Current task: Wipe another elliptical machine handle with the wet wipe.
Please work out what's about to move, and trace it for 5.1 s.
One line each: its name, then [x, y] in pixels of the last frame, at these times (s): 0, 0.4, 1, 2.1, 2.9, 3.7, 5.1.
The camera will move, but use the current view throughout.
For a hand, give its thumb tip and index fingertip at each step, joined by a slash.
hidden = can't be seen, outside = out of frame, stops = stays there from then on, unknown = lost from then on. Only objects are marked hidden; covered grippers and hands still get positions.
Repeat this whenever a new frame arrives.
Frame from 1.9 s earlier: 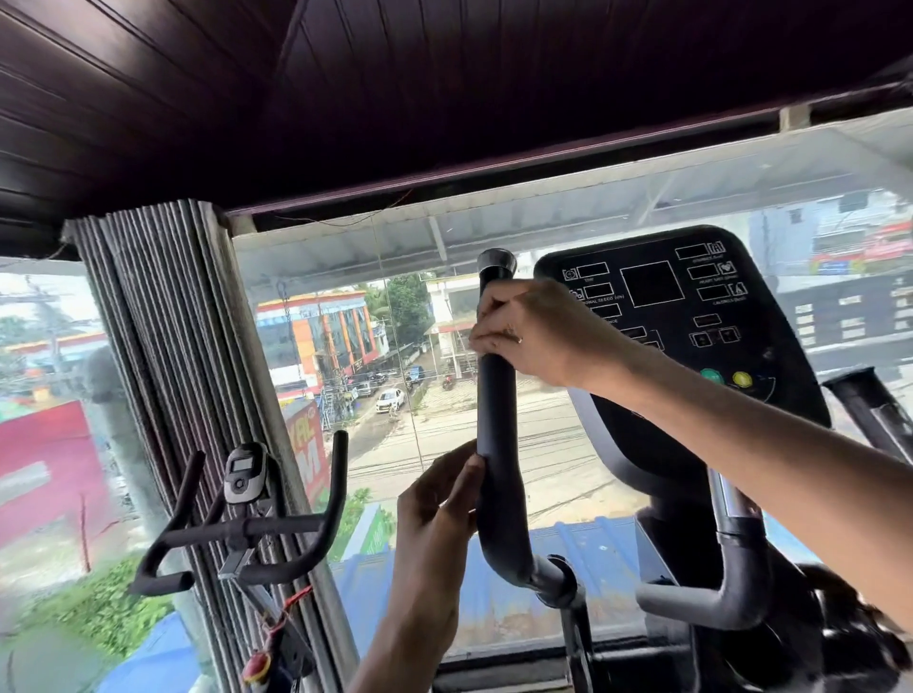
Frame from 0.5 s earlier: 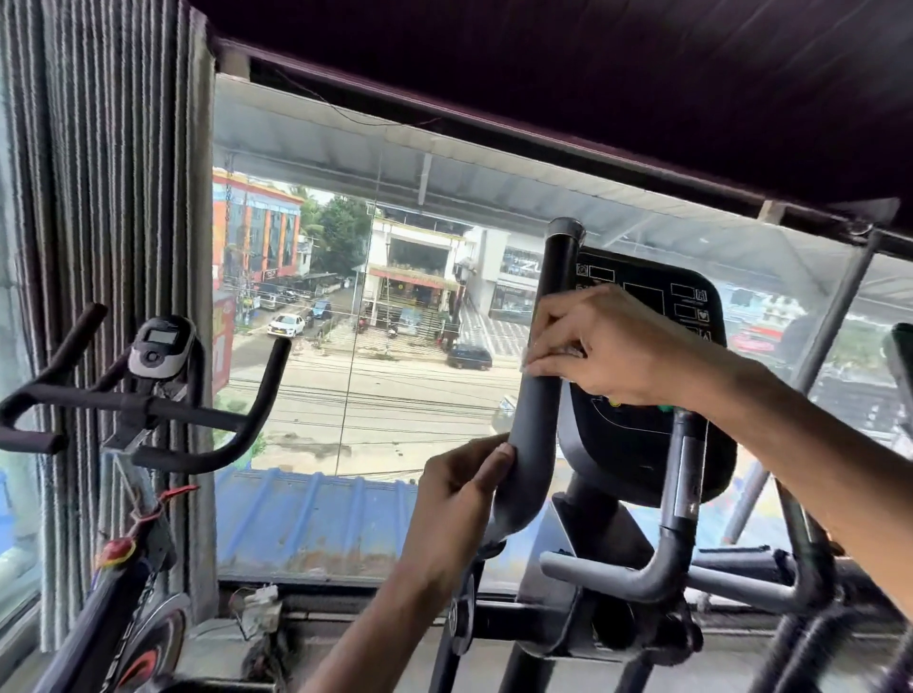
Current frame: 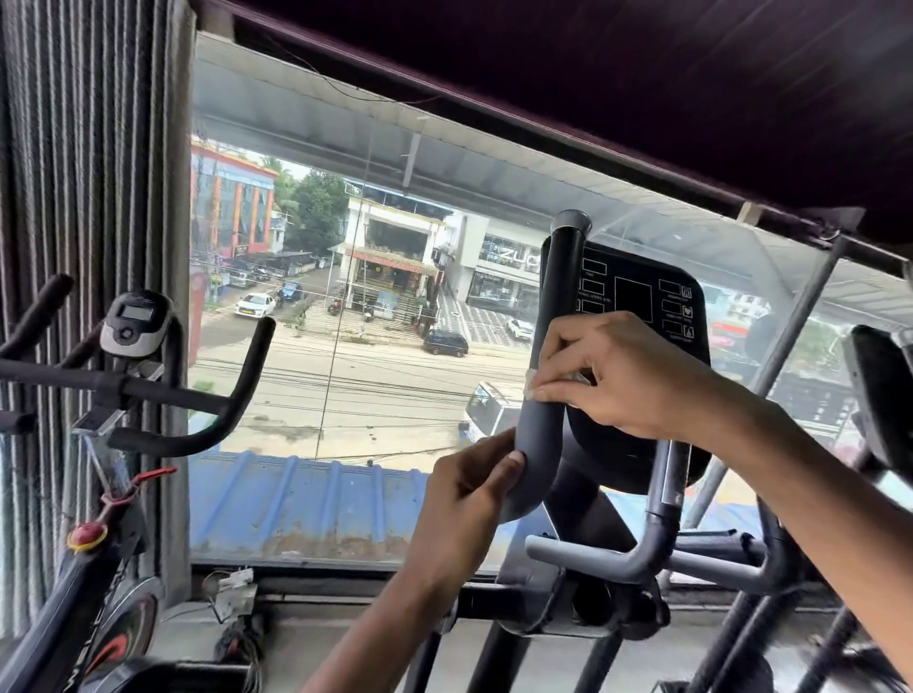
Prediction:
white wet wipe: [531, 380] [531, 371] [532, 359] [530, 406] [533, 524] [508, 529] [503, 530]
left hand: [519, 456]/[539, 427] [513, 459]/[538, 428] [514, 460]/[540, 433] [515, 465]/[531, 438] [515, 469]/[536, 451] [510, 468]/[528, 456] [524, 496]/[537, 496]
right hand: [534, 386]/[530, 383] [518, 388]/[517, 390] [537, 373]/[532, 369] [538, 413]/[531, 405] [528, 525]/[545, 520] [507, 535]/[502, 531] [503, 535]/[508, 530]

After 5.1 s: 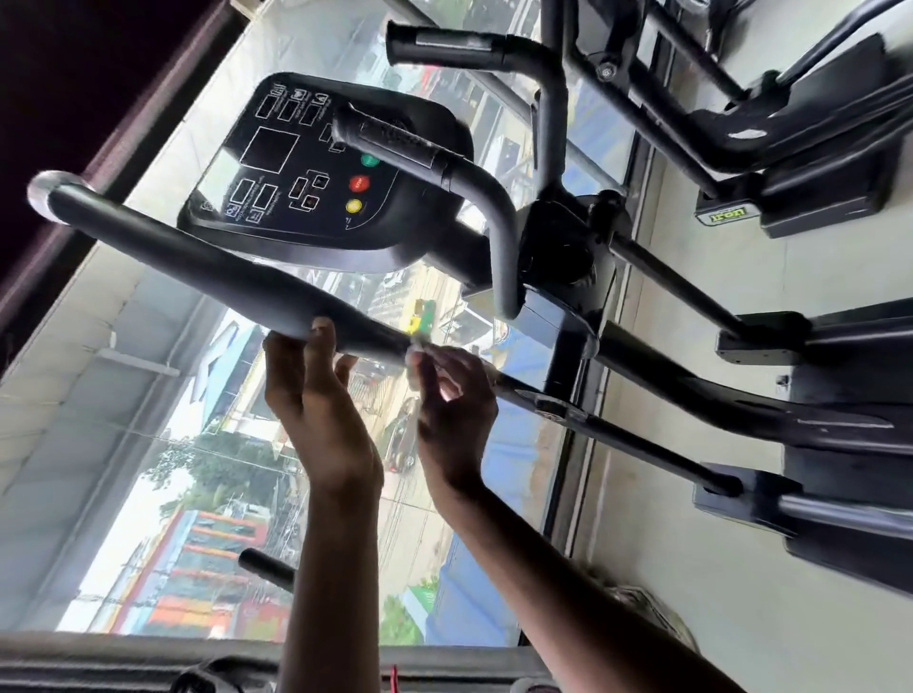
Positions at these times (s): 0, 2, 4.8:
white wet wipe: [419, 350] [396, 326] hidden
left hand: [325, 326]/[323, 311] [330, 336]/[333, 294] unknown
right hand: [422, 352]/[422, 344] [407, 333]/[399, 330] unknown

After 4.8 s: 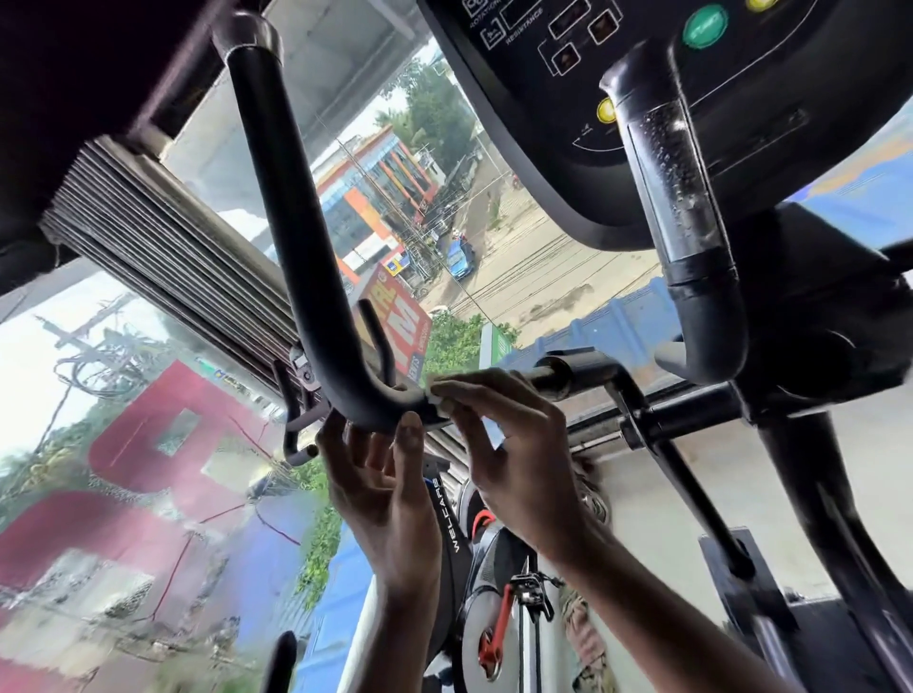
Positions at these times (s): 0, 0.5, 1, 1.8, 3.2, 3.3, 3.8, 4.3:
white wet wipe: hidden hidden [453, 376] [403, 390] [354, 225] [353, 206] [286, 40] [214, 47]

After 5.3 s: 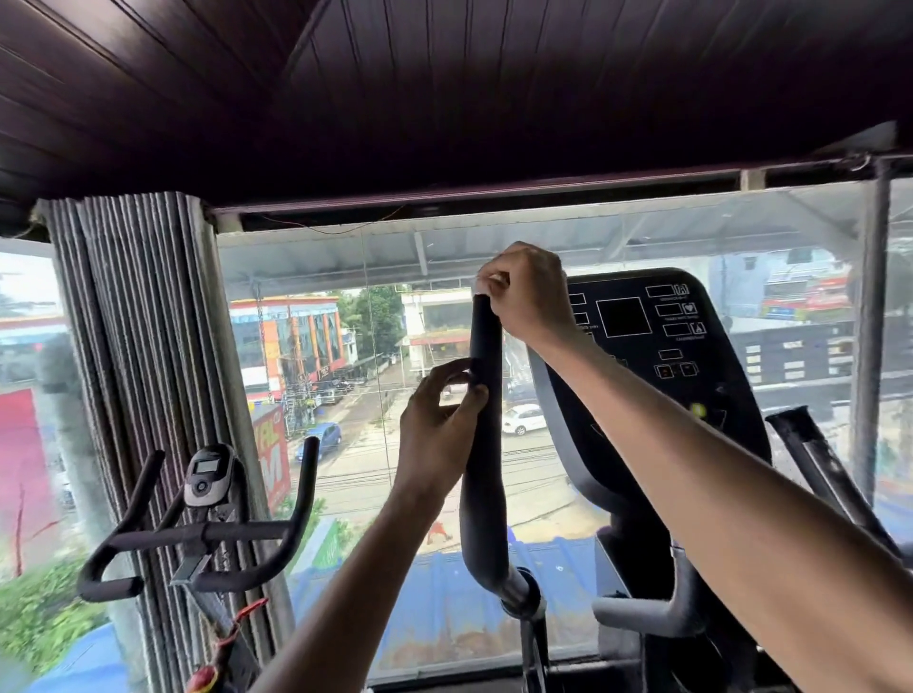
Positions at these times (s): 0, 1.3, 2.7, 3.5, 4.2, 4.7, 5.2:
white wet wipe: [481, 286] [484, 678] [487, 581] [502, 583] stops
left hand: [478, 390]/[478, 361] [475, 681]/[472, 682] [489, 579]/[486, 588] [492, 622]/[498, 576] [503, 632]/[502, 580] [491, 629]/[495, 573] [488, 609]/[495, 570]
right hand: [481, 287]/[482, 284] [500, 670]/[503, 655] [512, 619]/[540, 604] [488, 599]/[501, 583] [502, 597]/[515, 588] [502, 598]/[509, 588] [492, 593]/[509, 590]

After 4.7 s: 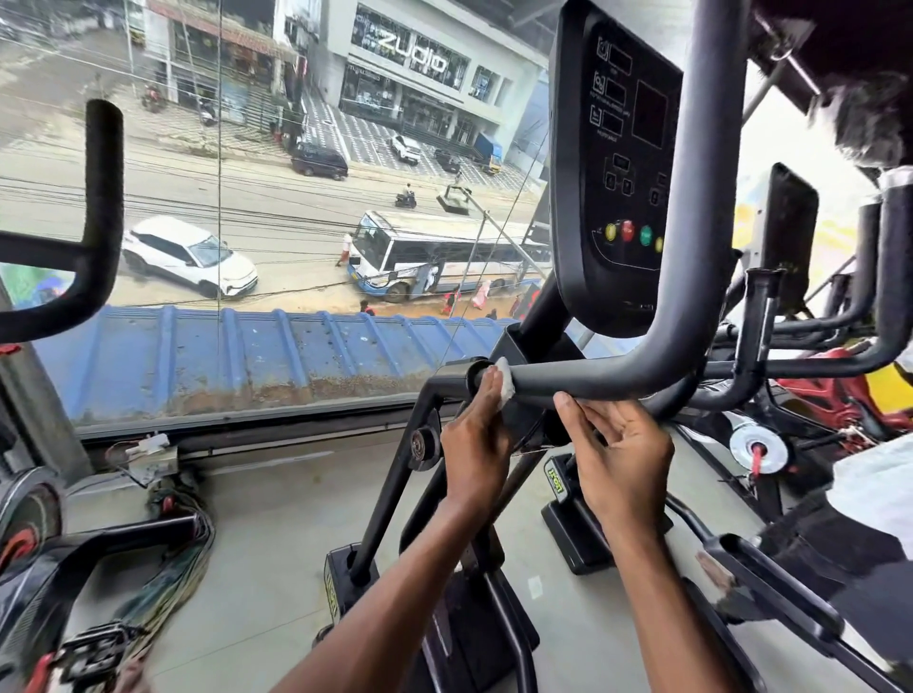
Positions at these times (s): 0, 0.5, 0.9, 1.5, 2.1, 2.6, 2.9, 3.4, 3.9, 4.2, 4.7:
white wet wipe: [504, 380] [516, 380] [539, 382] [529, 382] [560, 378] [559, 374] [577, 374] [582, 384] [589, 388] [619, 380] [603, 372]
left hand: [486, 417]/[495, 366] [495, 401]/[510, 366] [511, 424]/[532, 381] [508, 408]/[521, 366] [524, 414]/[552, 359] [528, 403]/[551, 356] [538, 408]/[560, 362] [551, 419]/[575, 369] [555, 429]/[579, 367] [572, 425]/[601, 360] [564, 395]/[580, 357]
right hand: [560, 400]/[568, 391] [562, 397]/[567, 393] [580, 402]/[567, 399] [650, 388]/[572, 387] [656, 390]/[581, 377] [653, 392]/[575, 392] [649, 392]/[572, 395] [650, 392]/[573, 392] [654, 391]/[575, 389] [646, 391]/[573, 383] [646, 392]/[586, 392]

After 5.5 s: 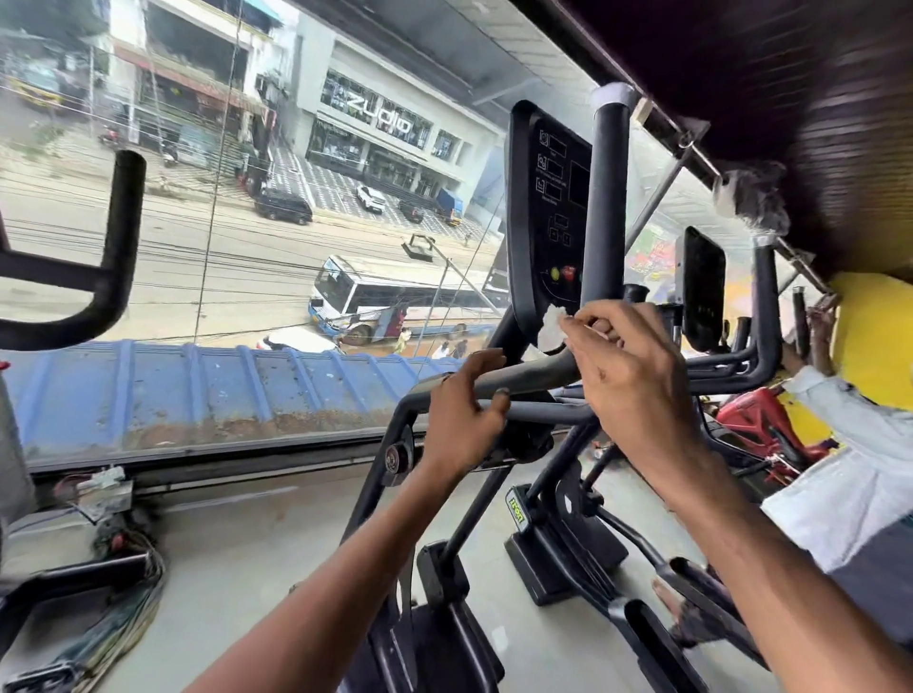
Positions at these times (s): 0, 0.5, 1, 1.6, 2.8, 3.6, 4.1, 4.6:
white wet wipe: [552, 330] [527, 359] [544, 350] [552, 351] [568, 250] [579, 305] [578, 224] [586, 109]
left hand: [505, 395]/[501, 355] [537, 397]/[526, 354] [557, 392]/[547, 355] [571, 379]/[562, 347] [604, 310]/[585, 293] [606, 345]/[578, 333] [596, 275]/[587, 265] [571, 280]/[584, 267]
right hand: [579, 340]/[568, 319] [562, 369]/[546, 362] [590, 369]/[561, 354] [602, 348]/[565, 340] [589, 244]/[583, 248] [615, 276]/[588, 280] [597, 201]/[585, 211] [608, 100]/[590, 112]

